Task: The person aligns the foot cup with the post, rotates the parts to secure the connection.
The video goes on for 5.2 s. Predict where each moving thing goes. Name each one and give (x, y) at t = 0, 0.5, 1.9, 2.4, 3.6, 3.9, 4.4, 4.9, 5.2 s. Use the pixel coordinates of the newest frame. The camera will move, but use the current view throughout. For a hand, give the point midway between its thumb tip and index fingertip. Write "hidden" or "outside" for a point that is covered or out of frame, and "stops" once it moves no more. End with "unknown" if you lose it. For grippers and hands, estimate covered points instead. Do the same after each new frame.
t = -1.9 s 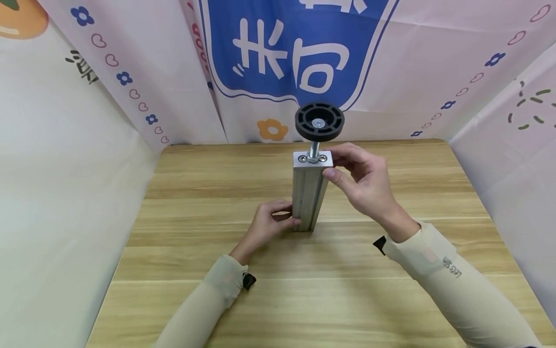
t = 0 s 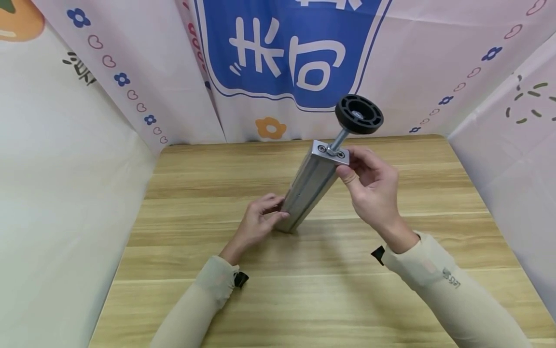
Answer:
aluminum post with black foot cup: (314, 179) (317, 182) (320, 203) (318, 211) (311, 220) stops
left hand: (281, 208) (274, 204) (266, 204) (265, 207) (266, 210) (267, 210) (267, 208) stops
right hand: (329, 159) (340, 163) (353, 194) (353, 205) (343, 223) stops

